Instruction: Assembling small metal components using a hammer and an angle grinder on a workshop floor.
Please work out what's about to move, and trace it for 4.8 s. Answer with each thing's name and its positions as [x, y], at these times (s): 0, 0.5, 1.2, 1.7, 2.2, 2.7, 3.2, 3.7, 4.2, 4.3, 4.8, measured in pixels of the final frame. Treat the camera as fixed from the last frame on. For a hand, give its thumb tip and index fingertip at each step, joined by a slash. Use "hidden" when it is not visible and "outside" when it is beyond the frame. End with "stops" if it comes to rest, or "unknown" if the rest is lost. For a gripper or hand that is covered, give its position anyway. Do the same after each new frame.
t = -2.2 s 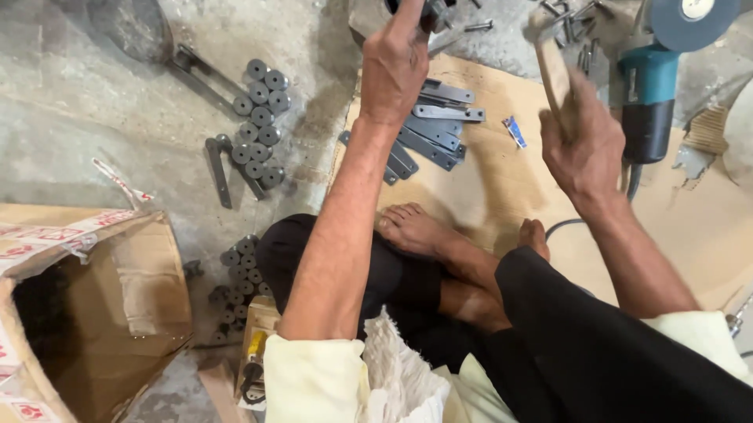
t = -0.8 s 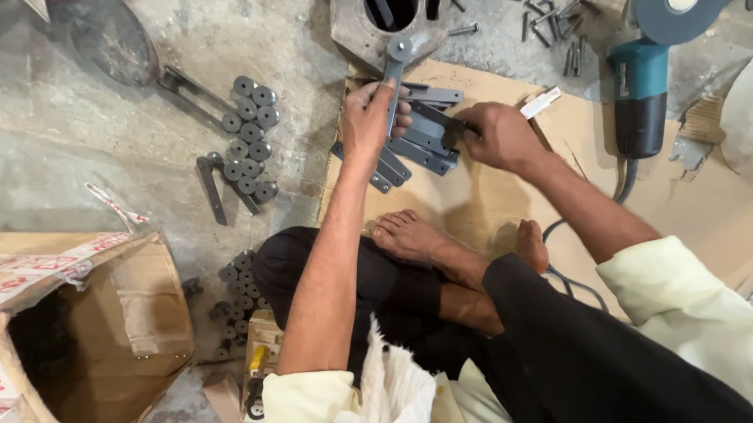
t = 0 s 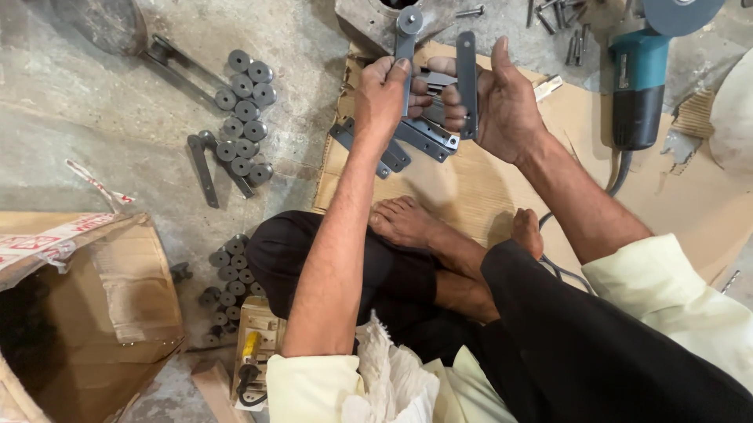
wooden-handled hammer: [548, 92] [548, 92] [548, 92] [548, 92] [548, 92] [548, 92] [533, 153] [470, 46] [536, 137] [532, 182] [532, 182]
teal angle grinder: [640, 68] [640, 68] [640, 68] [640, 68] [640, 68] [640, 68] [640, 68] [640, 68] [640, 68] [640, 68] [616, 47]
metal strip with pin and roller: [405, 54] [410, 47] [404, 67] [405, 67] [404, 67] [402, 65] [388, 69] [387, 71] [322, 50] [298, 69] [341, 50]
flat metal strip with holes: [467, 85] [454, 91] [438, 67] [448, 60] [417, 72] [406, 55] [392, 59] [389, 62] [325, 37] [289, 48] [327, 38]
left hand: [404, 60]/[417, 72] [407, 62]/[410, 70] [406, 71]/[417, 85] [404, 72]/[417, 83] [403, 67]/[409, 73] [402, 70]/[399, 79] [388, 72]/[393, 109] [385, 77]/[388, 109] [318, 70]/[334, 92] [296, 62]/[307, 93] [319, 59]/[331, 75]
right hand: [511, 38]/[438, 68] [467, 63]/[429, 69] [430, 48]/[435, 61] [437, 44]/[442, 41] [415, 48]/[423, 65] [436, 58]/[437, 67] [527, 126]/[535, 118] [461, 70]/[470, 53] [524, 130]/[548, 107] [569, 109]/[615, 79] [585, 94]/[606, 83]

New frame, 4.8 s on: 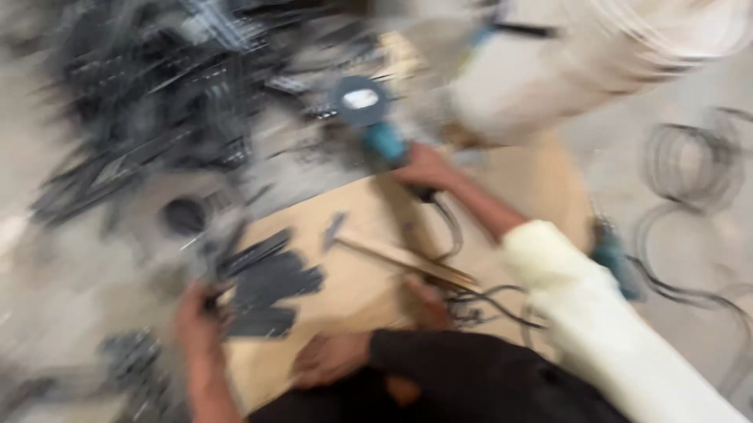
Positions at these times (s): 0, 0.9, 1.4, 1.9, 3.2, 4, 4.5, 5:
teal angle grinder: [386, 141] [391, 212] [342, 253] [307, 230] [270, 267] [263, 275] [274, 263] [385, 210]
metal strip with pin and roller: [209, 268] [248, 263] [243, 262] [248, 263] [247, 273] [246, 265] [244, 266] [249, 261]
flat metal strip with holes: [198, 266] [242, 263] [240, 259] [245, 261] [245, 269] [244, 262] stops
left hand: [195, 285]/[213, 288] [216, 272]/[263, 264] [231, 278]/[253, 282] [232, 276]/[253, 285] [228, 274]/[254, 286] [226, 275]/[253, 287] [224, 274]/[249, 286] [228, 276]/[257, 284]
right hand: [394, 176]/[406, 156] [402, 205]/[390, 199] [370, 233]/[362, 234] [337, 237]/[356, 194] [318, 251]/[319, 199] [323, 239]/[324, 194] [331, 224]/[337, 191] [445, 161]/[420, 187]

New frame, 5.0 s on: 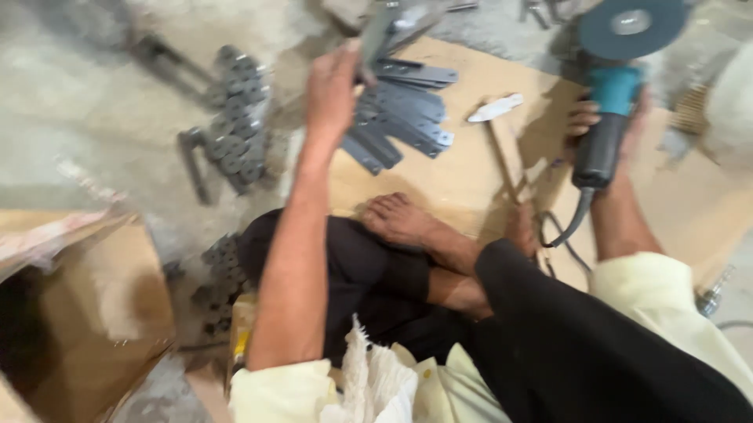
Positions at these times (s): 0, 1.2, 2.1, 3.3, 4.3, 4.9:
wooden-handled hammer: [513, 167] [518, 164] [605, 14] [481, 41] [566, 23] [528, 50]
teal angle grinder: [614, 92] [633, 42] stops
metal strip with pin and roller: [379, 41] [372, 39] [386, 34] [384, 27] [384, 25] [386, 17]
flat metal strip with holes: [373, 38] [372, 33] [386, 27] [383, 21] [382, 20] [384, 13]
left hand: [347, 42]/[365, 78] [357, 44]/[365, 79] [369, 40]/[367, 74] [366, 32]/[361, 62] [369, 29]/[359, 64] [367, 29]/[366, 68]
right hand: [652, 85]/[595, 97] [499, 174]/[527, 156] [538, 58]/[545, 30] [496, 74]/[508, 72] [525, 58]/[530, 36] [515, 47]/[516, 44]

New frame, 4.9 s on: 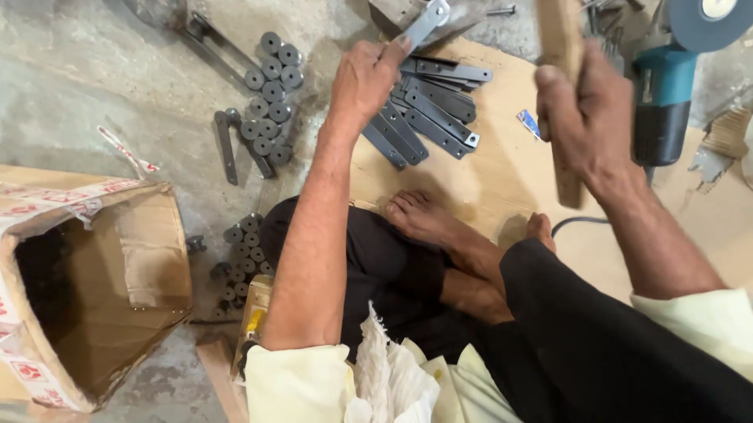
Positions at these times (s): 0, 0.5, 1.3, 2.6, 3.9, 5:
wooden-handled hammer: [562, 76] [529, 67] [557, 175] [559, 168] stops
metal strip with pin and roller: [421, 33] [418, 35] [435, 99] hidden hidden hidden
flat metal strip with holes: [420, 28] [418, 29] [417, 93] hidden hidden hidden
flat metal strip with holes: hidden hidden hidden hidden [397, 124] [431, 39]
left hand: [402, 42]/[396, 79] [401, 40]/[395, 73] [397, 106]/[413, 138] [410, 176]/[410, 176] [411, 139]/[417, 131] [433, 48]/[447, 59]
right hand: [546, 73]/[546, 69] [515, 99]/[528, 99] [552, 169]/[571, 151] unknown

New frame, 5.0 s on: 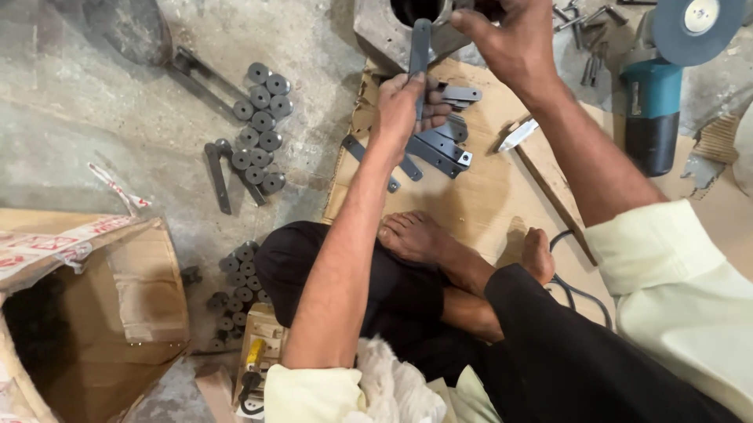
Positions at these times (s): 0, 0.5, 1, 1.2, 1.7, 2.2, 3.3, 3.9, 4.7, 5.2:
wooden-handled hammer: [551, 186] [551, 186] [551, 186] [545, 193] [539, 117] [554, 49] [472, 54] [584, 75] [536, 124] [518, 180]
flat metal strip with holes: [419, 65] [419, 52] [418, 56] [416, 52] [420, 45] [419, 45] [420, 35] [421, 46] [412, 63] [379, 128]
small steel pin: hidden hidden hidden hidden [428, 8] [428, 10] hidden hidden [415, 32] [376, 100]
left hand: [421, 73]/[436, 82] [420, 65]/[434, 82] [418, 67]/[431, 82] [416, 62]/[430, 78] [415, 54]/[427, 80] [416, 52]/[428, 77] [417, 55]/[430, 83] [416, 56]/[429, 86] [407, 85]/[425, 103] [377, 146]/[386, 136]

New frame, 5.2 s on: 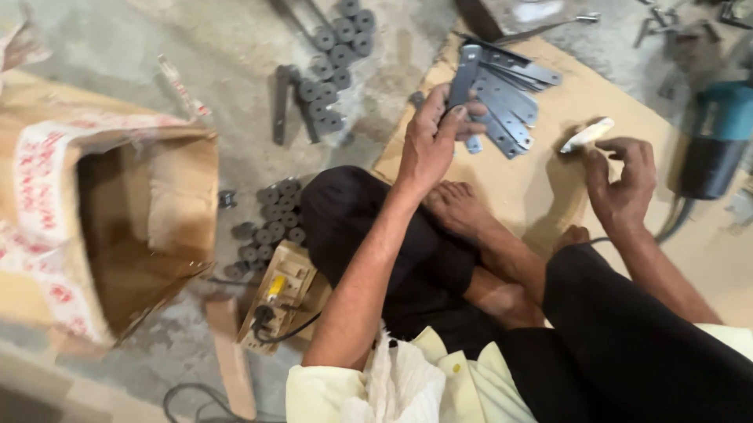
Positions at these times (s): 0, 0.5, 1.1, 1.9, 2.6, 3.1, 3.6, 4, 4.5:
wooden-handled hammer: [598, 176] [655, 191] stops
flat metal strip with holes: [462, 85] [281, 88] [319, 79] [444, 153] [483, 151] [490, 137] [514, 87] [508, 41] [505, 34]
small steel pin: [471, 53] [282, 61] [325, 56] [464, 123] [499, 120] [504, 106] hidden hidden hidden
round grey roller: hidden hidden hidden [502, 125] [512, 122] [520, 110] [542, 65] [548, 14] hidden
left hand: [456, 103]/[466, 96] [305, 101]/[283, 101] [341, 101]/[318, 94] [428, 133]/[448, 167] [485, 127]/[484, 164] [483, 123]/[502, 142] [514, 86]/[523, 104] [512, 42]/[508, 72] [516, 41]/[504, 76]
right hand: [592, 153]/[601, 152] [544, 144]/[546, 136] [541, 142]/[538, 131] [520, 132]/[513, 109] [523, 132]/[520, 102] [525, 126]/[534, 90] [546, 84]/[567, 44] [545, 39]/outside [457, 152]/[468, 133]

